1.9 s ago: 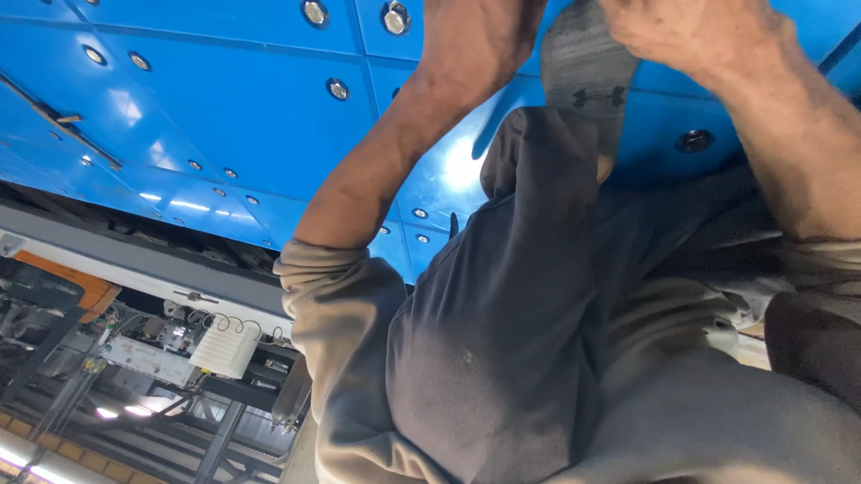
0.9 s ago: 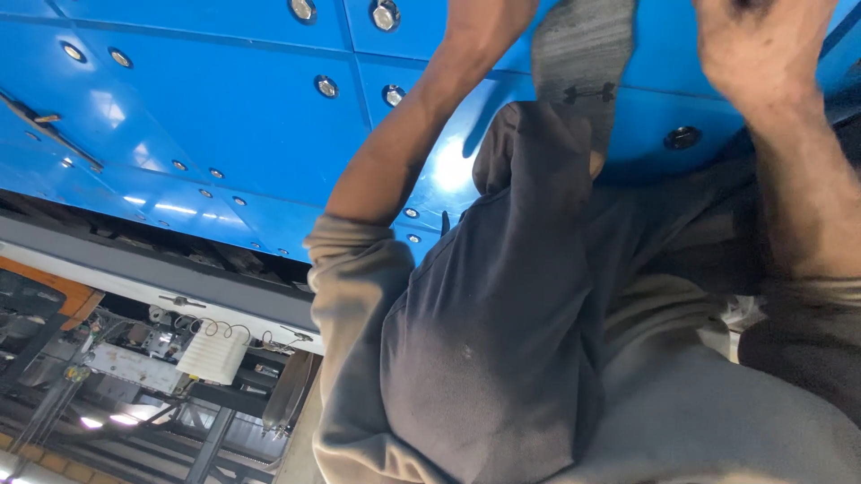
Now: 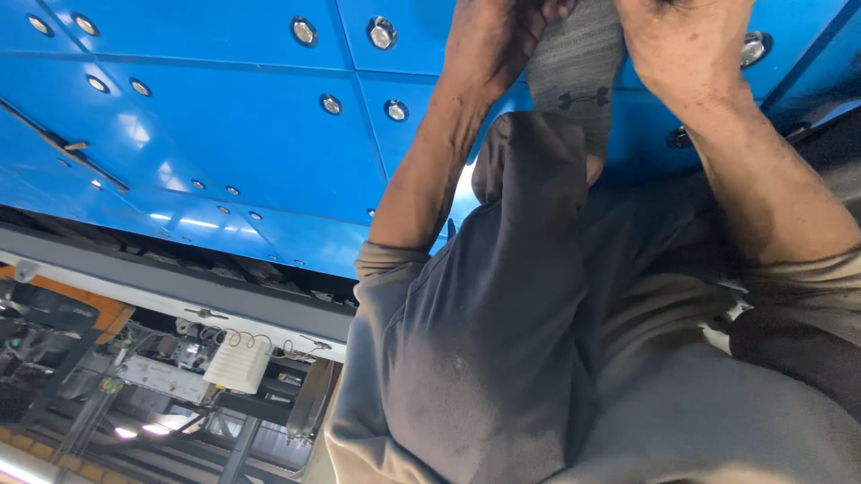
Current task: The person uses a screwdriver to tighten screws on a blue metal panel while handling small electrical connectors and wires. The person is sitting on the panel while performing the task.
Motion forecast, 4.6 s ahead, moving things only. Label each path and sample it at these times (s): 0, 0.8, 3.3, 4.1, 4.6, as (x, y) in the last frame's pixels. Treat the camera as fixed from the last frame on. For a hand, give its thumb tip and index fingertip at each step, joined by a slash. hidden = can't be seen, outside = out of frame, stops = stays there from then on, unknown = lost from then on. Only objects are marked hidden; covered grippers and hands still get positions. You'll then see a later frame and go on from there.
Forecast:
black-handled screwdriver: hidden hidden hidden (726, 147) (696, 127)
left hand: outside/(545, 2) outside/(555, 3) (561, 21)/(561, 28) outside/(572, 11) outside/(556, 17)

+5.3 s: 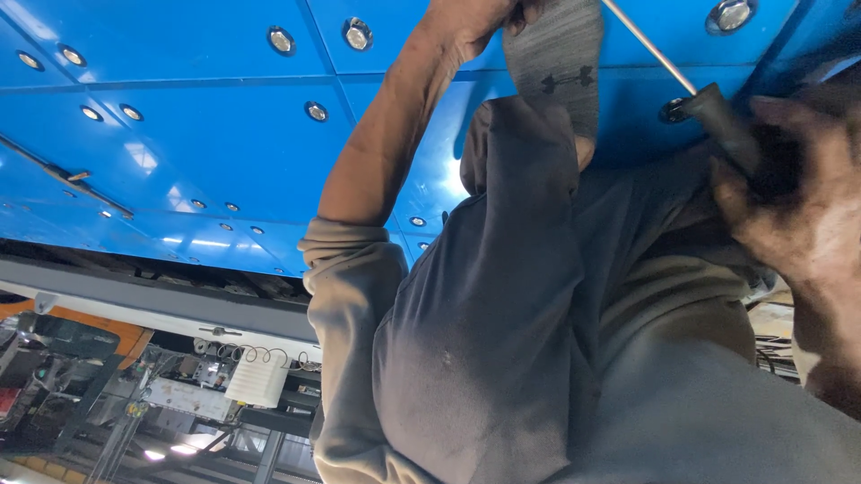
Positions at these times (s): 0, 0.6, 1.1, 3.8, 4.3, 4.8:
black-handled screwdriver: (698, 98) (708, 82) (713, 69) (726, 42) (714, 45) (729, 35)
left hand: outside/(541, 7) outside/(544, 3) (545, 5)/(533, 19) outside/(533, 8) outside/(531, 5) outside
right hand: (727, 161)/(767, 113) (741, 145)/(784, 116) (752, 150)/(807, 104) (811, 103)/(807, 91) (798, 121)/(812, 95) (767, 106)/(783, 98)

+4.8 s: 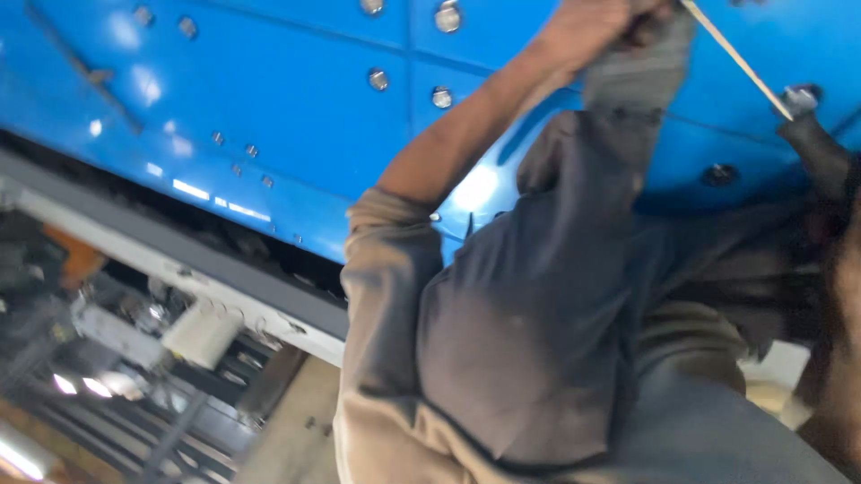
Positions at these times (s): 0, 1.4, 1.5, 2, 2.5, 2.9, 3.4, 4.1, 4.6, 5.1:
black-handled screwdriver: (792, 122) (824, 87) (814, 94) (802, 80) outside outside outside outside outside outside
left hand: (651, 1)/(660, 9) outside outside outside outside outside outside outside outside outside
right hand: (810, 197)/(824, 194) (817, 143)/(839, 132) (826, 132)/(830, 126) (782, 119)/(794, 94) outside outside (834, 6)/(805, 17) outside/(771, 29) outside (833, 183)/outside

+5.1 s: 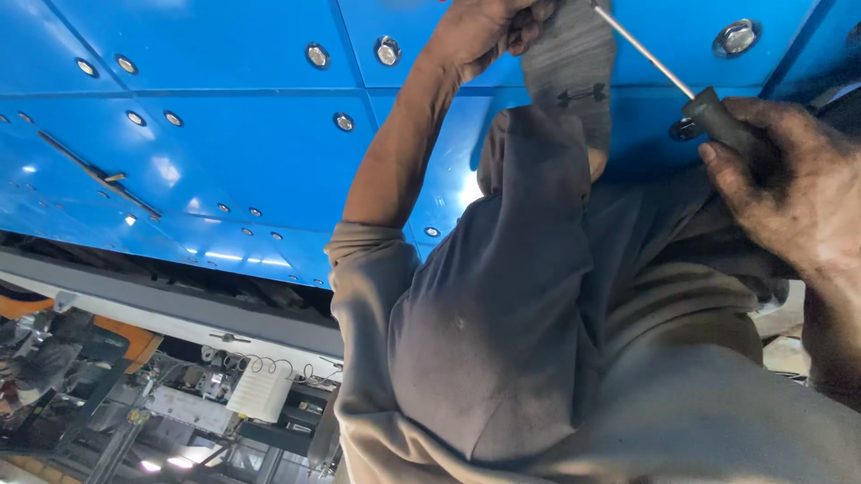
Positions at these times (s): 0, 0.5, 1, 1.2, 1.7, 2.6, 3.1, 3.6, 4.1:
black-handled screwdriver: (696, 100) (654, 154) (617, 160) (608, 157) (623, 171) (617, 125) (635, 102) (639, 86) (628, 93)
black cable with wired connector end: hidden hidden hidden hidden hidden (502, 58) (501, 49) (504, 43) (502, 29)
left hand: outside/(540, 17) (508, 95)/(509, 114) (481, 126)/(487, 140) (477, 124)/(484, 138) (487, 129)/(499, 129) (486, 81)/(500, 84) (486, 71)/(502, 73) (487, 61)/(502, 63) (488, 47)/(506, 46)
right hand: (707, 149)/(736, 107) (680, 189)/(693, 154) (655, 192)/(657, 158) (656, 194)/(650, 166) (657, 189)/(667, 156) (640, 140)/(636, 133) (666, 113)/(664, 110) (676, 105)/(680, 98) (659, 107)/(663, 104)

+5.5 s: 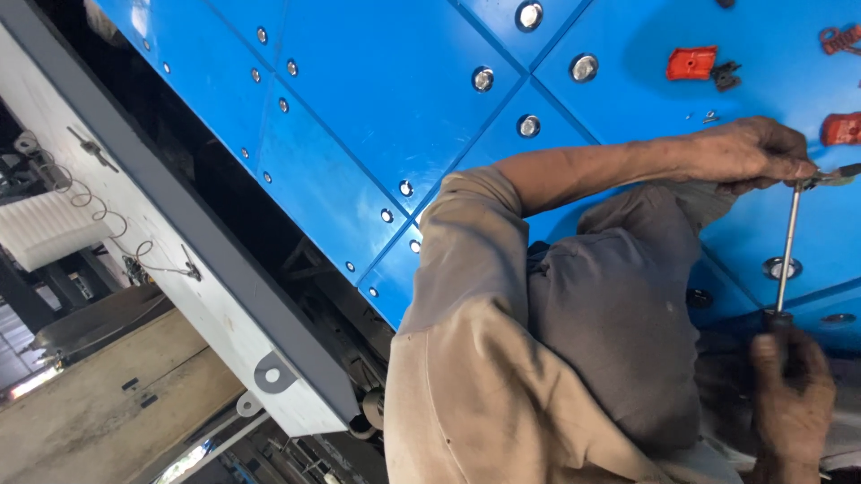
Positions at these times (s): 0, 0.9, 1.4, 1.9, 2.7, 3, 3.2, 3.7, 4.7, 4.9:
black cable with wired connector end: (823, 179) (832, 171) (830, 175) (831, 171) (840, 171) (833, 169) (834, 177) (841, 167) stops
left hand: (807, 171)/(792, 188) (810, 167)/(798, 181) (811, 172)/(802, 186) (810, 167)/(806, 179) (816, 172)/(811, 183) (813, 172)/(808, 181) (818, 176)/(813, 180) (823, 169)/(817, 179) (828, 164)/(815, 177) (827, 163)/(813, 176)
right hand: (773, 344)/(779, 349) (783, 341)/(798, 342) (782, 349)/(791, 349) (803, 331)/(774, 333) (806, 330)/(775, 321) (786, 322)/(772, 311) (789, 327)/(794, 327) (805, 312)/(799, 302) (794, 285)/(781, 278) (795, 289)/(785, 272)

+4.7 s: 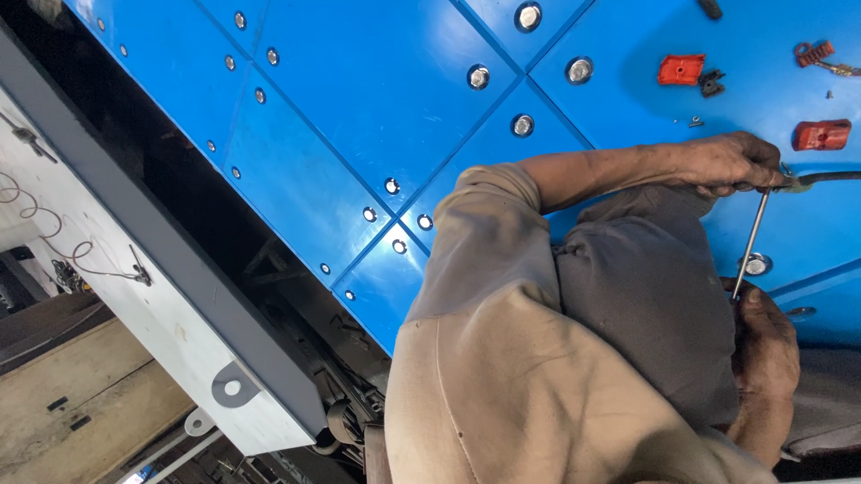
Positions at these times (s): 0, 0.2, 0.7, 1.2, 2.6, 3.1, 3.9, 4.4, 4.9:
black-handled screwdriver: (736, 296) (735, 296) (732, 289) (758, 300) (680, 248) stops
black cable with wired connector end: (792, 181) (790, 181) (788, 175) (787, 173) (689, 193) (679, 198) (674, 202) (675, 196) (666, 196)
left hand: (781, 179)/(768, 189) (781, 177)/(766, 188) (773, 174)/(763, 183) (776, 167)/(764, 176) (682, 192)/(672, 190) (669, 182)/(657, 187) (666, 195)/(664, 185) (659, 206)/(658, 189) (650, 182)/(643, 193)
right hand: (753, 288)/(739, 281) (754, 292)/(742, 276) (754, 294)/(740, 280) (771, 298)/(756, 296) (701, 191)/(705, 190) (695, 196)/(698, 197) (687, 218)/(692, 209) (701, 213)/(690, 209) (702, 220)/(698, 236)

